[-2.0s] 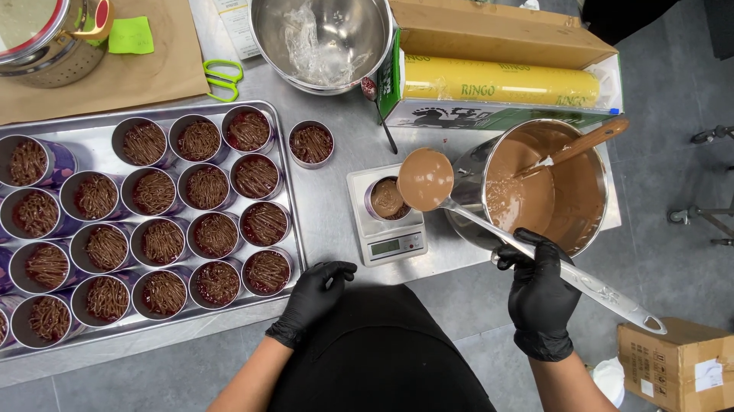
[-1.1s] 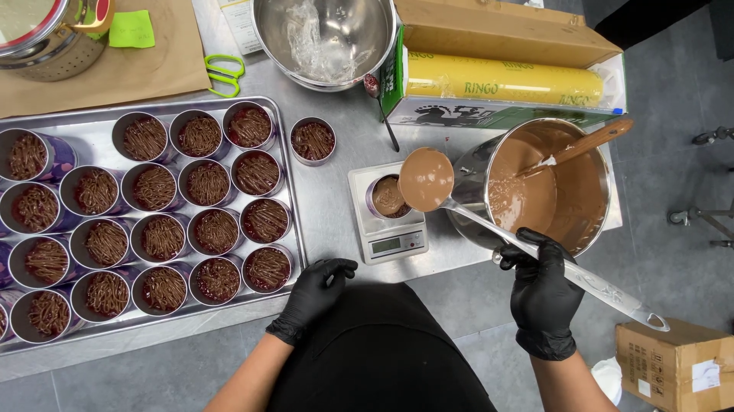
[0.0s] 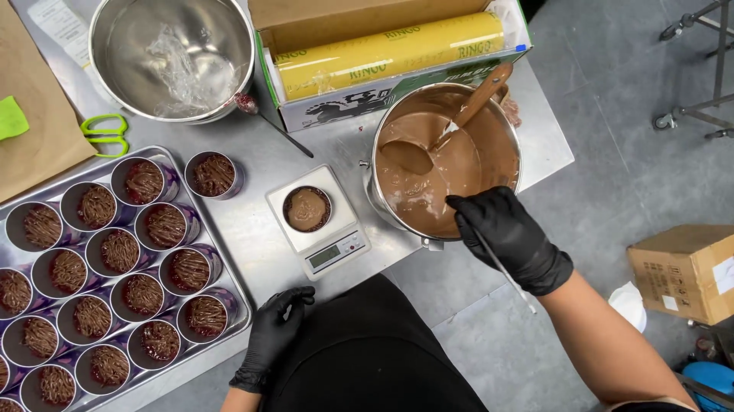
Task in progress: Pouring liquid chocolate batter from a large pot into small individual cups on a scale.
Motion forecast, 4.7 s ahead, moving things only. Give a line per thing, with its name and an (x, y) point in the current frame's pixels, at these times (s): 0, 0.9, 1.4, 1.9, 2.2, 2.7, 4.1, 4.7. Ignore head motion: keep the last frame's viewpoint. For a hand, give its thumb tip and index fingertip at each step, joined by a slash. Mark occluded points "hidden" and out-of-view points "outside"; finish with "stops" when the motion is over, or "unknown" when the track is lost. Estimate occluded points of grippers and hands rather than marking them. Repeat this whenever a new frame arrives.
long-handled steel ladle: (456, 208) (466, 226) (517, 213) (499, 229) (490, 255) (502, 246) (486, 203) (402, 212)
left hand: (300, 304)/(309, 290) (434, 286)/(426, 260) (439, 290)/(437, 284) (431, 277)/(433, 278) (433, 273)/(435, 272) (436, 259)/(438, 255) (331, 288)/(338, 285) (296, 300)/(306, 295)
right hand: (464, 214)/(455, 194) (488, 239)/(476, 230) (573, 221)/(541, 215) (555, 234)/(530, 229) (544, 262)/(514, 255) (569, 253)/(540, 246) (563, 202)/(529, 206) (435, 222)/(419, 213)

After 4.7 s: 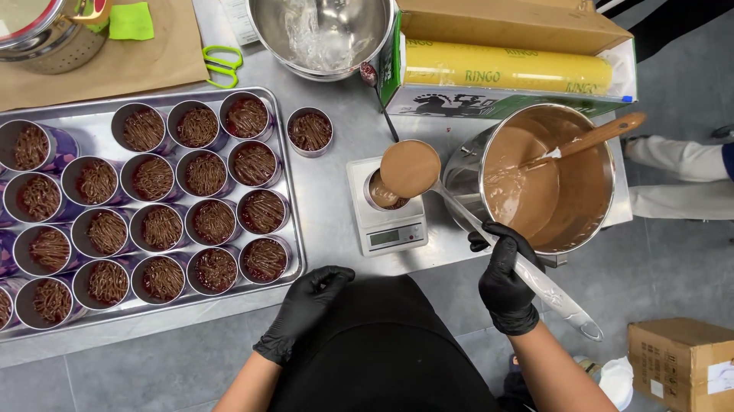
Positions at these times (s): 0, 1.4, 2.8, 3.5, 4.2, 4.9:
long-handled steel ladle: (473, 221) (485, 217) (486, 213) stops
left hand: (344, 278)/(351, 276) (350, 268)/(357, 268) (355, 268)/(358, 264) stops
right hand: (505, 237)/(488, 226) (524, 237)/(504, 225) (527, 234)/(507, 221) stops

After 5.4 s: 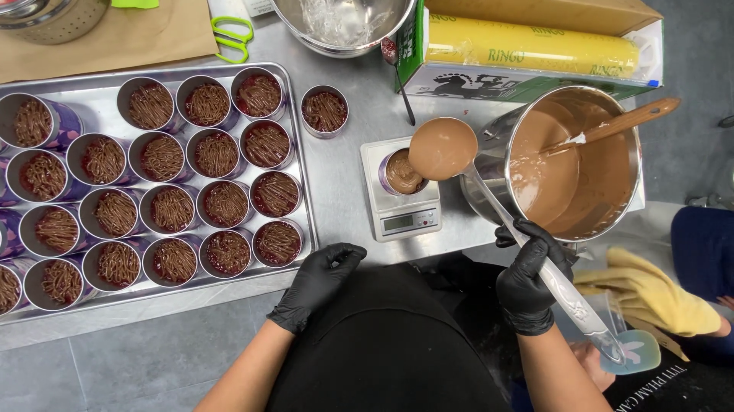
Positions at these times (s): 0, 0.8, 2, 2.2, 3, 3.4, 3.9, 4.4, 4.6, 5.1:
long-handled steel ladle: (497, 208) (498, 211) (492, 214) (489, 215) (489, 216) (488, 215) (491, 216) (496, 218) stops
right hand: (536, 237)/(521, 220) (534, 240)/(518, 223) (526, 245)/(514, 227) (519, 248)/(510, 231) (515, 250)/(507, 234) (508, 247)/(502, 237) (509, 248)/(501, 239) (515, 252)/(505, 240) (515, 255)/(507, 241) (504, 254)/(501, 243)

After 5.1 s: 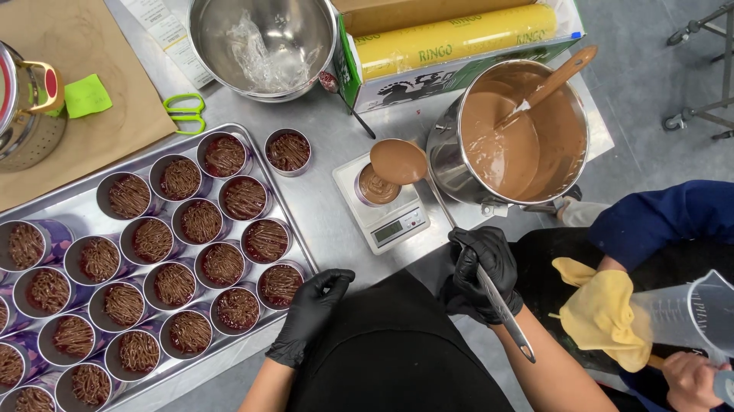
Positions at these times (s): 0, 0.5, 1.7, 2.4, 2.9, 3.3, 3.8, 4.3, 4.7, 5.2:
long-handled steel ladle: (447, 214) (445, 218) (450, 224) (445, 227) (445, 228) (445, 229) (444, 228) stops
right hand: (464, 241)/(459, 231) (463, 247)/(458, 237) (472, 253)/(463, 244) (469, 258)/(458, 248) (470, 263)/(460, 253) (469, 264)/(456, 253) (467, 268)/(456, 258) (460, 268)/(447, 258) stops

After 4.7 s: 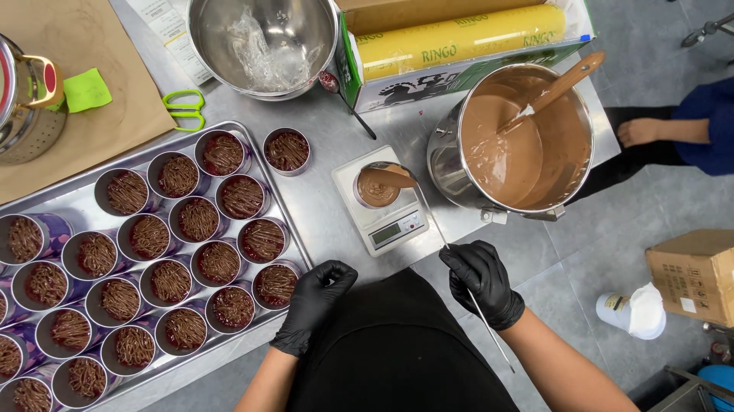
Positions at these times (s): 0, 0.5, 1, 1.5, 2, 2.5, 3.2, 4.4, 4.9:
long-handled steel ladle: (437, 224) (437, 223) (437, 221) (447, 223) (457, 225) (456, 209) (463, 205) (572, 180) (512, 175)
right hand: (455, 261)/(444, 253) (456, 259)/(445, 252) (459, 259)/(446, 252) (472, 269)/(457, 260) (477, 277)/(466, 263) (482, 228)/(467, 216) (511, 209)/(496, 201) (634, 200)/(611, 188) (520, 191)/(516, 176)

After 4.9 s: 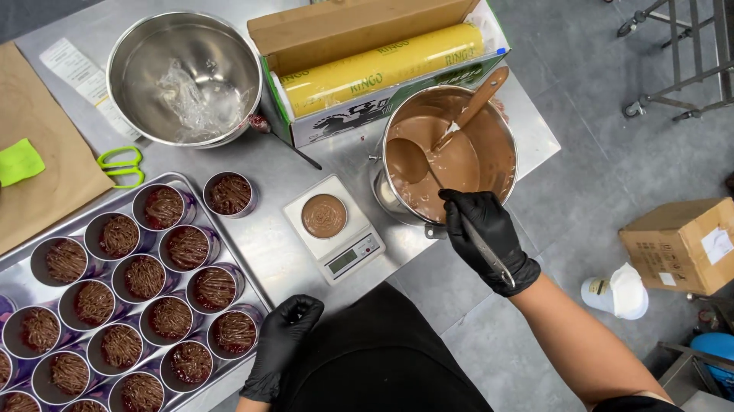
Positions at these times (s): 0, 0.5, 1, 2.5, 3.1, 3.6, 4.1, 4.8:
long-handled steel ladle: (443, 190) (470, 209) (483, 199) (383, 222) (378, 228) (378, 226) (381, 225) (408, 217)
right hand: (453, 204)/(446, 190) (496, 210)/(476, 208) (534, 200)/(510, 198) (416, 238)/(403, 230) (408, 249)/(398, 240) (407, 248)/(398, 239) (411, 247)/(401, 239) (455, 221)/(433, 215)

